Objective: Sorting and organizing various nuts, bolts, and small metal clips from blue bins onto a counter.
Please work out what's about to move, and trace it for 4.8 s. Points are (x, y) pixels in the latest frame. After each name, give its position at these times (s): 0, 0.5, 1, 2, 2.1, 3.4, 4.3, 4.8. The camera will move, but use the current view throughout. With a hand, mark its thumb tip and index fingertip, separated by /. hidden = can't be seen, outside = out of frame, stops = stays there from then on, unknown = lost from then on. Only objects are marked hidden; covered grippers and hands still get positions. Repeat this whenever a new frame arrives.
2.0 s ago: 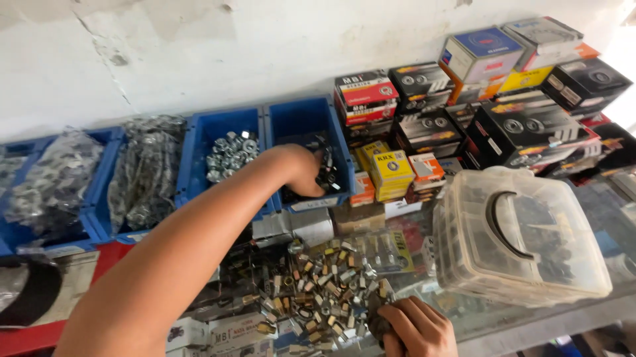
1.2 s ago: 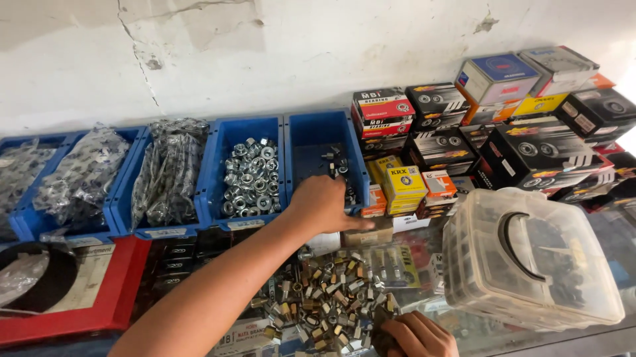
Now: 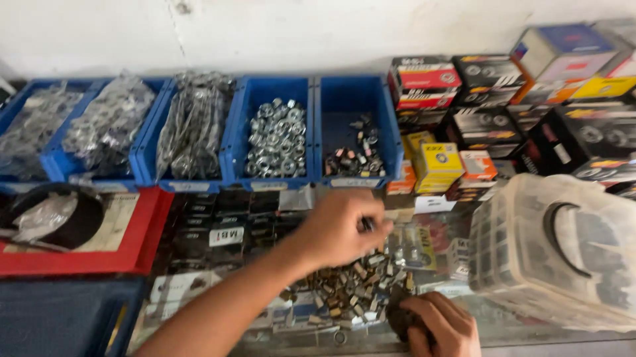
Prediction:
handful of brass and steel nuts: (366, 225) (373, 259) hidden hidden hidden hidden hidden hidden
handful of brass and steel nuts: (356, 154) (356, 154) (356, 154) (374, 156) (377, 158) (385, 164) (379, 202) (374, 233)
left hand: (388, 225)/(369, 232) (381, 278)/(372, 269) (369, 118)/(364, 120) (391, 163)/(362, 162) (391, 168)/(362, 164) (408, 168)/(368, 167) (373, 124)/(363, 145) (377, 205)/(379, 239)
right hand: (413, 330)/(404, 306) (412, 330)/(402, 307) (410, 319)/(406, 305) (403, 315)/(402, 300) (403, 315)/(401, 301) (409, 326)/(401, 302) stops

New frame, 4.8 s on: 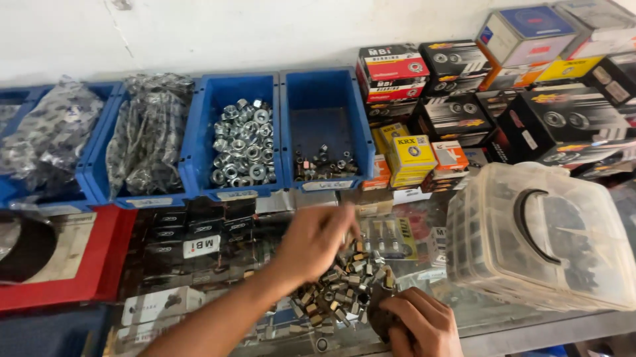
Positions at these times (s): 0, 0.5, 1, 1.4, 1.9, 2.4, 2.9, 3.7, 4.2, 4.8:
handful of brass and steel nuts: (344, 248) (326, 271) hidden hidden hidden hidden hidden hidden hidden hidden
handful of brass and steel nuts: (326, 167) (326, 167) (336, 162) (342, 159) (347, 156) (351, 164) (357, 171) (353, 166) (358, 169) (342, 132)
left hand: (350, 211)/(356, 244) (345, 271)/(341, 272) (334, 163)/(325, 161) (357, 165)/(347, 168) (356, 161)/(342, 145) (376, 189)/(346, 155) (372, 187)/(351, 147) (379, 170)/(344, 164) (380, 181)/(341, 178) (364, 136)/(341, 155)

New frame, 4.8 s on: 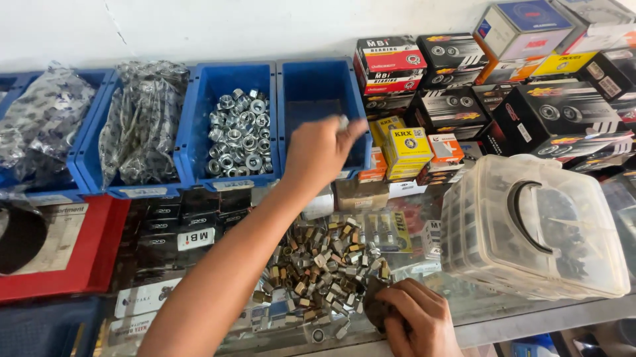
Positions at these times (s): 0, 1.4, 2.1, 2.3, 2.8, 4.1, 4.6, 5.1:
dark flat metal part: (377, 303) (374, 306) (372, 309) (373, 309) (379, 307) (378, 305) (375, 308) (413, 299)
long brass hex nut: hidden outside (236, 338) hidden hidden hidden hidden hidden
left hand: (364, 128)/(341, 147) (252, 240)/(260, 227) (262, 328)/(255, 328) (282, 230)/(295, 225) (329, 190)/(317, 175) (377, 178)/(330, 164) (360, 239)/(351, 261) (332, 153)/(338, 160)
right hand: (390, 317)/(380, 297) (392, 318)/(378, 297) (387, 321)/(376, 303) (388, 320)/(376, 301) (390, 320)/(381, 299) (391, 320)/(381, 299) (390, 320)/(377, 301) (436, 312)/(424, 290)

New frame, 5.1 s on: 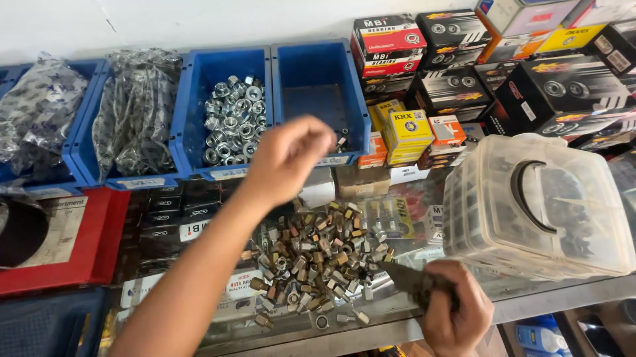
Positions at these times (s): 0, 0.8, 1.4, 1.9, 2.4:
dark flat metal part: (415, 283) (397, 298) (393, 300) (387, 297) (384, 297)
left hand: (331, 139)/(337, 146) (361, 164)/(340, 153) (354, 94)/(336, 126) (296, 186)/(285, 202) (274, 218)/(279, 211)
right hand: (439, 295)/(426, 273) (412, 311)/(401, 292) (407, 310)/(395, 291) (403, 312)/(391, 293) (401, 309)/(386, 291)

